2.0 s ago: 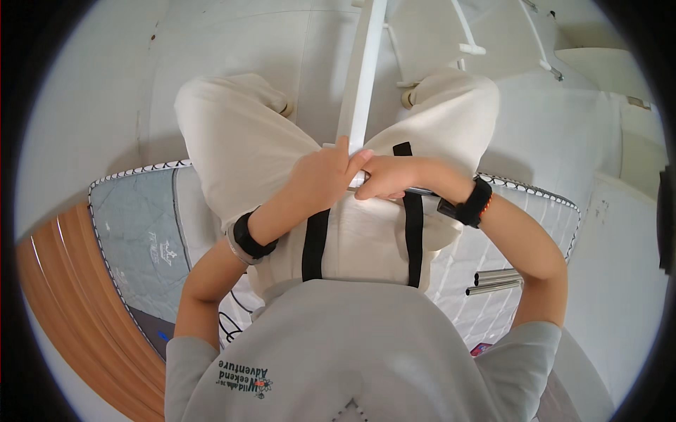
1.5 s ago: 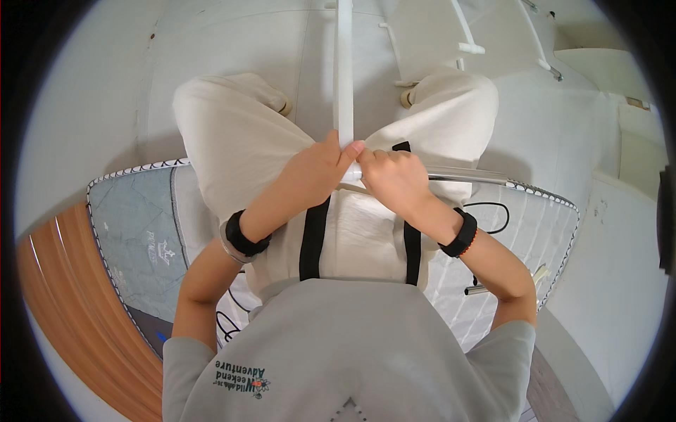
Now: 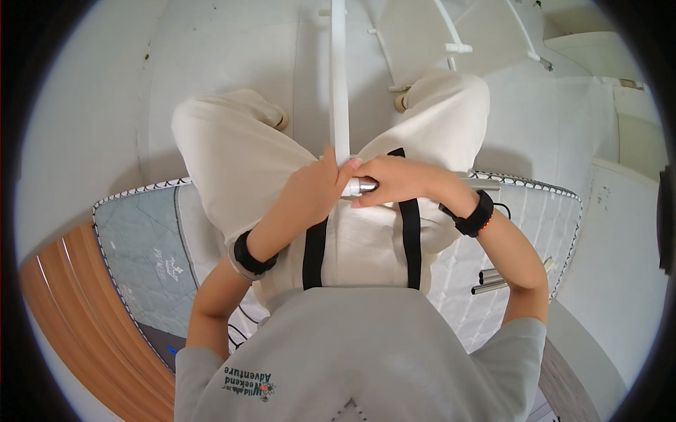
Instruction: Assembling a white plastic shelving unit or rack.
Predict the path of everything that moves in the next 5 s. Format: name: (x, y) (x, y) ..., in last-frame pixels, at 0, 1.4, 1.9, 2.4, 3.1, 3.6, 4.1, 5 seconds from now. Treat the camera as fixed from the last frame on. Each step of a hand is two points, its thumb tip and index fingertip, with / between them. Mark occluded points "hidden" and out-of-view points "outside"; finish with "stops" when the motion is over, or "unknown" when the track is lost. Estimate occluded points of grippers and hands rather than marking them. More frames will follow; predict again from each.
white plastic shelf panel: (339, 87) (330, 80) (323, 81) (311, 85) (330, 82) (330, 82) (307, 89) (307, 70)
silver metal tube: (433, 186) (432, 182) (433, 177) (463, 160) (544, 253) (511, 256) (516, 252) hidden
left hand: (353, 166)/(330, 168) (345, 166)/(330, 161) (343, 158)/(319, 162) (309, 148)/(304, 137) (319, 138)/(302, 148) (318, 134)/(299, 155) (297, 154)/(288, 143) (316, 143)/(300, 153)
right hand: (359, 203)/(365, 187) (353, 198)/(373, 180) (351, 199)/(374, 190) (396, 158)/(404, 154) (578, 221)/(575, 228) (506, 266)/(518, 269) (513, 246)/(530, 251) (521, 167)/(507, 163)

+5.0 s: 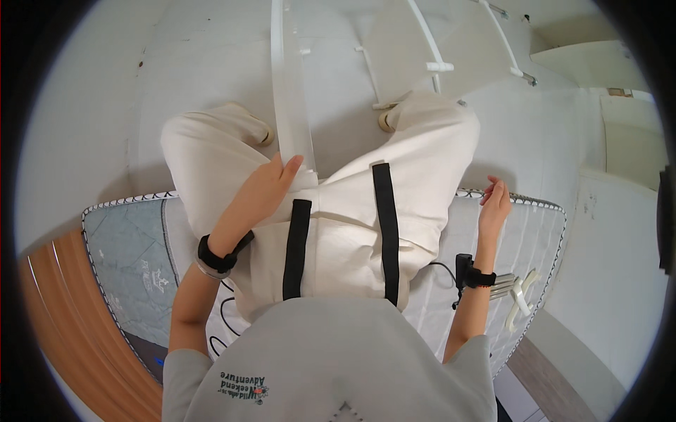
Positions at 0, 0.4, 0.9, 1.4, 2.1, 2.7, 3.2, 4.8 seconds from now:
white plastic shelf panel: (290, 90) (263, 112) (227, 107) (234, 103) (283, 111) (321, 93) (313, 109) (297, 88)
silver metal tube: hidden hidden (338, 136) (372, 157) (383, 132) (410, 138) (416, 149) (406, 122)
left hand: (298, 164)/(283, 172) (257, 112)/(260, 144) (209, 93)/(200, 130) (187, 98)/(179, 139) (195, 88)/(213, 99) (314, 149)/(316, 112) (334, 176)/(337, 155) (325, 108)/(321, 94)
right hand: (501, 184)/(488, 180) (455, 169)/(449, 155) (397, 151)/(393, 135) (371, 168)/(363, 154) (374, 146)/(381, 136) (398, 142)/(408, 140) (357, 168)/(364, 158) (341, 141)/(352, 134)

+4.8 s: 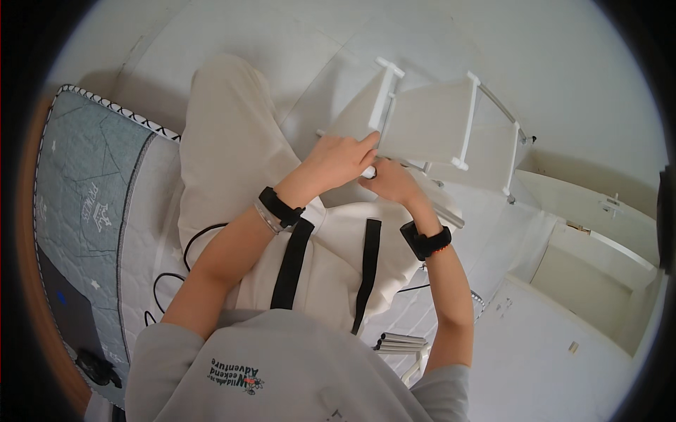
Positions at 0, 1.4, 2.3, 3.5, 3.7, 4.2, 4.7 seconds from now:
silver metal tube: (420, 197) (414, 189) (406, 202) (418, 193) (420, 195) (421, 193) (413, 205)
left hand: (374, 153)/(376, 138) (358, 133)/(368, 117) (363, 143)/(374, 126) (358, 140)/(371, 123) (359, 141)/(370, 124) (360, 139)/(369, 124) (360, 142)/(372, 129)
right hand: (361, 183)/(369, 180) (353, 168)/(362, 167) (349, 181)/(369, 184) (367, 168)/(375, 166) (366, 174)/(382, 178) (375, 181)/(382, 180) (374, 179)/(380, 179)

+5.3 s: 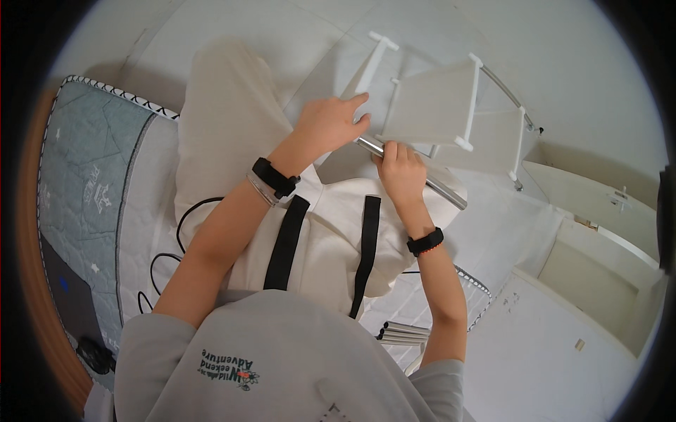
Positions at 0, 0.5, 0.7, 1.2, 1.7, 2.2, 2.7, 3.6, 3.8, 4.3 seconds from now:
white plastic shelf panel: (357, 89) (358, 88) (361, 92) (352, 86) (355, 85) (349, 84) (345, 82) (346, 84) stops
silver metal tube: (414, 172) (416, 168) (413, 178) (415, 160) (413, 166) (411, 160) (416, 153) (415, 155) (411, 165) (410, 167)
left hand: (362, 115)/(367, 96) (359, 114)/(365, 94) (359, 118)/(368, 99) (353, 108)/(360, 89) (352, 108)/(362, 90) (346, 105)/(356, 87) (343, 104)/(351, 86) (345, 104)/(354, 85) (345, 107)/(352, 89) (348, 107)/(358, 89)
right hand: (381, 155)/(391, 151) (380, 156)/(394, 151) (375, 161)/(390, 159) (370, 145)/(389, 141) (366, 151)/(384, 155) (368, 140)/(388, 147) (373, 144)/(393, 141) (386, 152)/(403, 147) stops

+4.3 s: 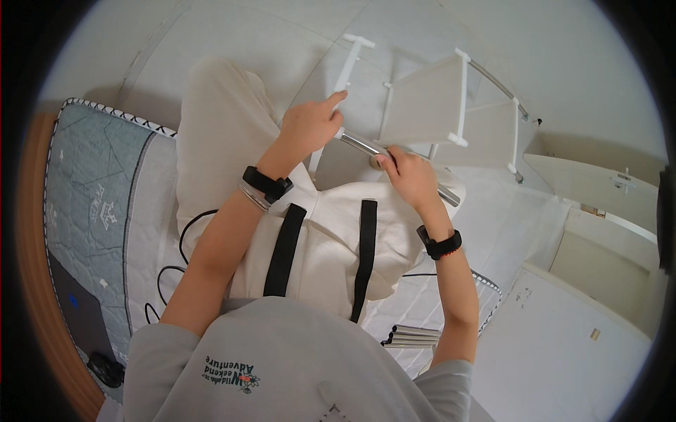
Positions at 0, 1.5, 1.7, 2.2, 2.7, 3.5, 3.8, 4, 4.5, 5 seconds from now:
white plastic shelf panel: (338, 93) (346, 97) (346, 95) (324, 106) (344, 125) (344, 125) (342, 116) (341, 120) (325, 114) (321, 96)
silver metal tube: (404, 168) (408, 170) (411, 172) (533, 235) (425, 334) (417, 334) hidden hidden hidden hidden
left hand: (338, 114)/(346, 96) (347, 120)/(356, 102) (343, 120)/(352, 101) (322, 105)/(326, 87) (332, 110)/(341, 93) (330, 113)/(339, 96) (328, 112)/(339, 91) (332, 119)/(339, 93) (320, 113)/(303, 107) (303, 93)/(295, 97)
right hand: (380, 157)/(392, 162) (430, 189)/(437, 190) (425, 196)/(435, 200) (505, 241)/(501, 248) (424, 330)/(437, 340) (409, 326)/(418, 341) (424, 311)/(430, 313) (442, 275)/(446, 270) (398, 183)/(400, 173) (402, 192)/(402, 187)

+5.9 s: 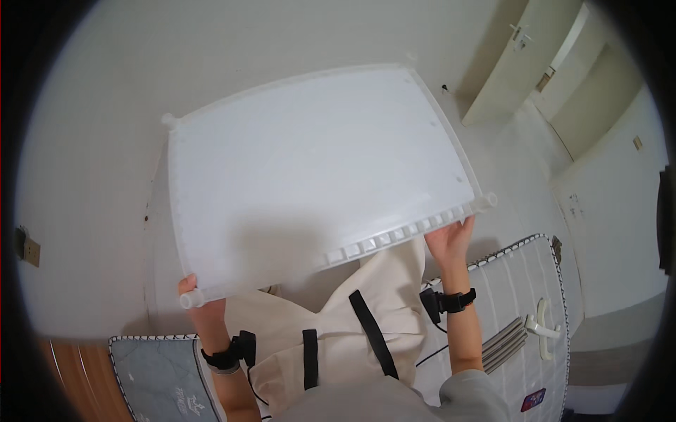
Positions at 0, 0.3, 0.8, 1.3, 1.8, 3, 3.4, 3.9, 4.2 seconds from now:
white plastic shelf panel: (322, 174) (355, 196) (425, 199) (601, 281) (504, 340) (491, 337) (483, 340) (486, 356) (492, 354)
left hand: (187, 278)/(193, 251) (239, 268)/(249, 248) (289, 266)/(289, 257) (294, 261)/(300, 253) (300, 266)/(304, 260) (351, 267)/(354, 265) (438, 329)/(441, 313) (444, 339)/(447, 331) (429, 279)/(433, 278)
right hand: (466, 205)/(442, 191) (481, 232)/(466, 214) (515, 227)/(513, 219) (613, 311)/(625, 319) (470, 346)/(475, 336) (508, 390)/(513, 397) (507, 392)/(501, 401) (500, 407)/(499, 417) (526, 358)/(531, 354)

